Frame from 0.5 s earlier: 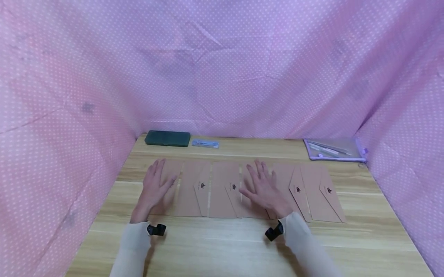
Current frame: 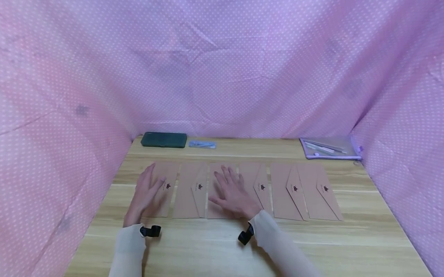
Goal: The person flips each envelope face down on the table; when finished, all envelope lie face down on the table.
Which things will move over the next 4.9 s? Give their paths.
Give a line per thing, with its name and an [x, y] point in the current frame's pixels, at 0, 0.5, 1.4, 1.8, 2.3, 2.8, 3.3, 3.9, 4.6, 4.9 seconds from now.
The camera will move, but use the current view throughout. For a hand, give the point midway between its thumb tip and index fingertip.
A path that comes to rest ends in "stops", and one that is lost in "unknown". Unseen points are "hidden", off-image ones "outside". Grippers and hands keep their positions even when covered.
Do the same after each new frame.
left hand: [154, 171] [149, 174] [145, 179] [143, 180] [138, 179] [124, 180] [121, 181] [125, 178] [134, 179] [139, 181]
right hand: [210, 186] [188, 194] [162, 204] [161, 207] [161, 208] unknown

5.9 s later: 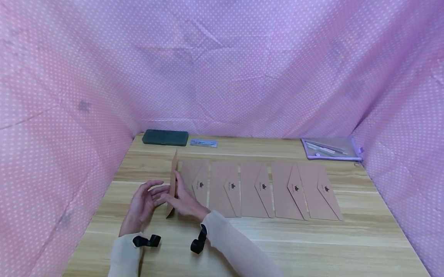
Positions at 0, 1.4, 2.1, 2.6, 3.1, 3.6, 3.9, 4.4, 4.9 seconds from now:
brown paper envelope: [173, 183] [176, 179] [169, 176] [161, 180] [158, 186] [155, 186] stops
left hand: [153, 183] [159, 195] [152, 195] [142, 196] [137, 197] [133, 199] [131, 199] [125, 199] [125, 200]
right hand: [165, 181] [182, 181] [178, 186] [169, 196] [164, 204] [160, 205] stops

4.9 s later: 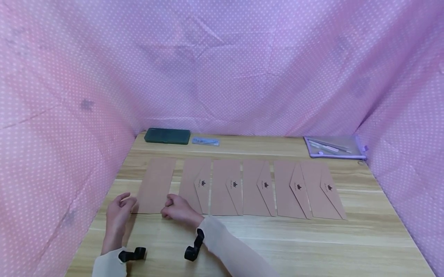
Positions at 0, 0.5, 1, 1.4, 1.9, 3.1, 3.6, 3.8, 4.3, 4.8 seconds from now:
left hand: [127, 198] [133, 191] [162, 185] [168, 185] [167, 186] [161, 187] [160, 185] [159, 183] [163, 182] [169, 185]
right hand: [161, 207] [170, 201] [189, 194] [200, 191] [197, 200] [198, 201] [192, 198] [190, 192] [189, 187] [186, 187]

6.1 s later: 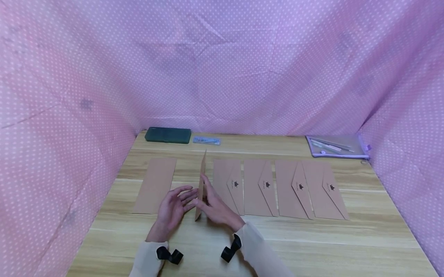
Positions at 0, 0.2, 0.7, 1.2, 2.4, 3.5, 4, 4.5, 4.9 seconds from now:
brown paper envelope: [201, 185] [202, 185] [207, 186] [210, 186] [203, 183] [187, 186] stops
left hand: [183, 190] [183, 190] [185, 193] [188, 198] [185, 201] [167, 202] [162, 198] stops
right hand: [195, 187] [198, 186] [211, 188] [217, 190] [215, 194] [200, 203] [197, 206] stops

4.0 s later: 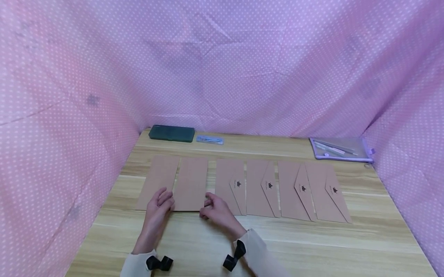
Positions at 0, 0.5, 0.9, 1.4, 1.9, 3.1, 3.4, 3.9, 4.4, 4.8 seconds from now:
left hand: [165, 196] [164, 194] [163, 194] [177, 187] [202, 187] [201, 189] [201, 188] [200, 188] [199, 185] [204, 185]
right hand: [200, 204] [201, 205] [201, 206] [213, 200] [234, 193] [237, 204] [237, 204] [231, 198] [229, 191] [226, 190]

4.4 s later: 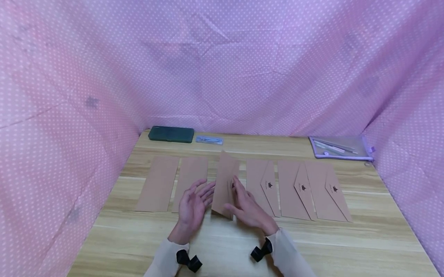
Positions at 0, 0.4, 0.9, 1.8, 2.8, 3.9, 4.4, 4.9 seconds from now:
brown paper envelope: [225, 185] [226, 185] [231, 186] [238, 188] [246, 189] [236, 186] [224, 186] [221, 185]
left hand: [198, 185] [203, 186] [214, 190] [221, 197] [225, 201] [219, 203] [208, 203] [204, 199]
right hand: [229, 191] [225, 190] [227, 190] [242, 191] [256, 197] [249, 202] [239, 204] [236, 204]

